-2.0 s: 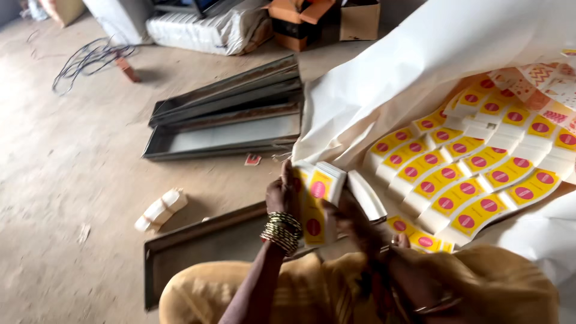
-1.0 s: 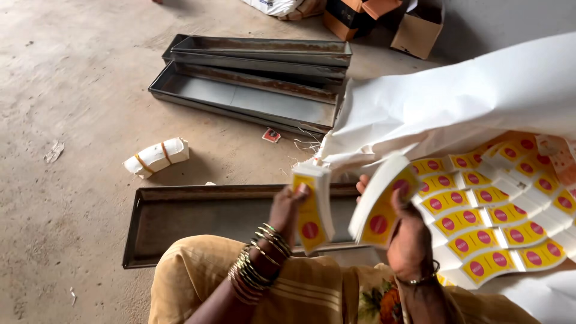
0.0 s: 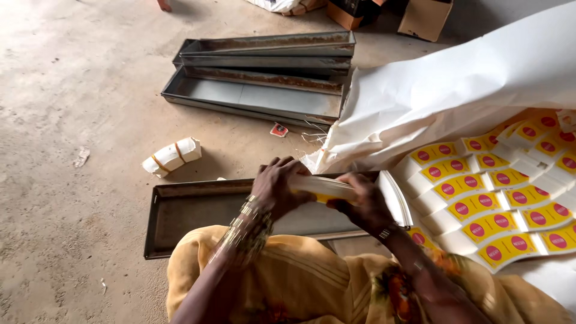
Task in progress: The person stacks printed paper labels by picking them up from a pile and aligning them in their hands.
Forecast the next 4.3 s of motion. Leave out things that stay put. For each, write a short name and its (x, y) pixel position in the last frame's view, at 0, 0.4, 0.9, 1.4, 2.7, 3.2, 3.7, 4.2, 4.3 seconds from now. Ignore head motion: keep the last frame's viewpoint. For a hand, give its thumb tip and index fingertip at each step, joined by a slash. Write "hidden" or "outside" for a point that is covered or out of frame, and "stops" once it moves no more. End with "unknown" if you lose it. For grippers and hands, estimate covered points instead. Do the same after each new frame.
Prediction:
stack of yellow and pink labels: (322, 187) (229, 264) (219, 270) (226, 272) (214, 279) (215, 256) (213, 262) (219, 265) (219, 266)
left hand: (311, 202)/(304, 178) (210, 294)/(169, 246) (214, 305)/(151, 265) (209, 304)/(184, 262) (198, 311)/(183, 282) (208, 281)/(180, 254) (196, 290)/(175, 259) (204, 299)/(194, 257) (204, 300)/(196, 257)
right hand: (326, 203)/(338, 181) (246, 282)/(249, 245) (232, 301)/(248, 230) (260, 283)/(227, 233) (257, 274)/(234, 236) (241, 268)/(236, 236) (249, 273)/(224, 229) (248, 269)/(225, 232) (255, 266)/(228, 224)

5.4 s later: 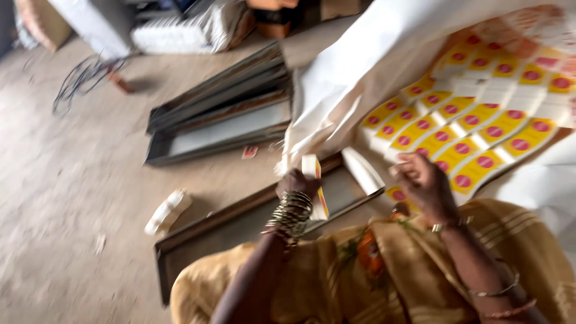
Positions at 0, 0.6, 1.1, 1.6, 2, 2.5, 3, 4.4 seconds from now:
stack of yellow and pink labels: (314, 187) (355, 181) (355, 178) (347, 173) (349, 182) stops
left hand: (321, 182)/(302, 179) (362, 168)/(352, 185) (325, 180)/(333, 196) (344, 191)/(355, 199) (338, 195)/(338, 191) (361, 195)/(365, 192) (470, 167)/(471, 149) (443, 163)/(456, 146)
right hand: (397, 171)/(403, 154) (380, 177)/(382, 168) (346, 166)/(352, 141) (338, 181)/(340, 160) (450, 134)/(458, 135) (519, 186)/(525, 175) (522, 169)/(545, 148) (456, 207)/(461, 163)

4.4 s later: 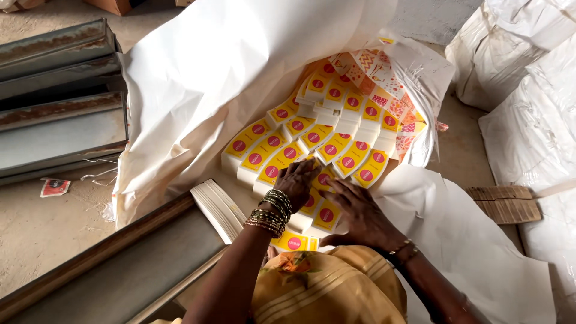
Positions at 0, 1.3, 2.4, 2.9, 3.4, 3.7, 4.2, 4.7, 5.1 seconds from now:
thin stack of yellow and pink labels: (329, 212) (326, 215) (323, 210) (379, 159) (303, 224) outside outside outside outside
left hand: (307, 185)/(318, 168) (310, 194)/(319, 168) (308, 170)/(303, 141) (318, 175)/(295, 140) (242, 224)/(256, 201) outside outside outside outside
right hand: (321, 240)/(325, 193) (324, 226)/(322, 205) (322, 217)/(321, 202) (382, 160)/(388, 151) (334, 213)/(324, 211) outside outside outside outside

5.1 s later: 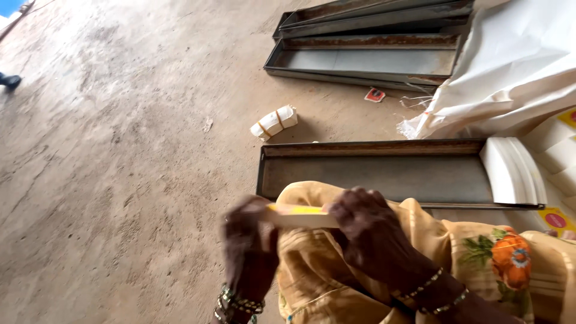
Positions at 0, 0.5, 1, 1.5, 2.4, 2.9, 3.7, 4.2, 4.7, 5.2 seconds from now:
thin stack of yellow and pink labels: (301, 216) (400, 159) (497, 179) (495, 175) (529, 175) (514, 159) stops
left hand: (284, 229)/(281, 214) (396, 156)/(376, 157) (500, 165)/(472, 162) (499, 162)/(471, 164) (531, 180)/(528, 164) outside outside outside outside outside
right hand: (335, 228)/(331, 209) (417, 213)/(415, 182) outside (539, 213)/(543, 208) outside outside outside outside outside outside

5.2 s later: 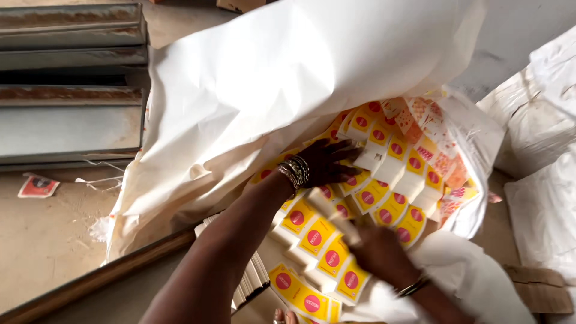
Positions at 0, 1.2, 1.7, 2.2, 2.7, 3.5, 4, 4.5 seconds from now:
thick bunch of yellow and pink labels: (340, 207) (341, 210) (363, 196) (336, 221) (311, 297) hidden hidden hidden
left hand: (347, 182)/(361, 171) (346, 169)/(352, 162) (342, 169)/(350, 160) (343, 169)/(349, 162) (338, 166)/(345, 158) outside unknown
right hand: (350, 242)/(349, 227) (356, 249)/(348, 229) (376, 214)/(377, 203) (345, 249)/(343, 233) (376, 307)/(382, 291) outside unknown

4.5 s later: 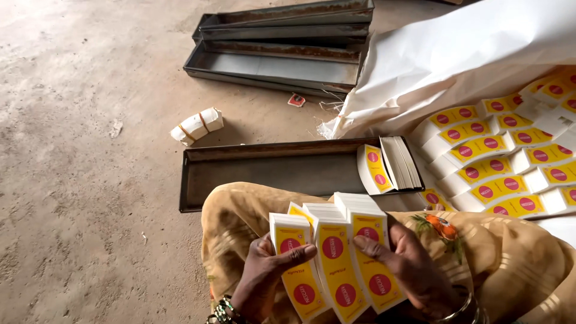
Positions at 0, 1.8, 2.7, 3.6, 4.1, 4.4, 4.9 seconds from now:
thick bunch of yellow and pink labels: (335, 263) (340, 257) (299, 250) (258, 243) (259, 230) (242, 241) (239, 239)
left hand: (312, 249)/(308, 234) (273, 228)/(284, 220) (253, 219)/(273, 215) (233, 221)/(259, 215) (267, 261)/(247, 215) (232, 277)/(208, 214) (245, 271)/(180, 227)
right hand: (361, 242)/(350, 226) (343, 310)/(339, 289) (318, 195)/(316, 171) (259, 240)/(275, 226) (267, 254)/(265, 174) (265, 256)/(259, 206) (256, 271)/(258, 193)

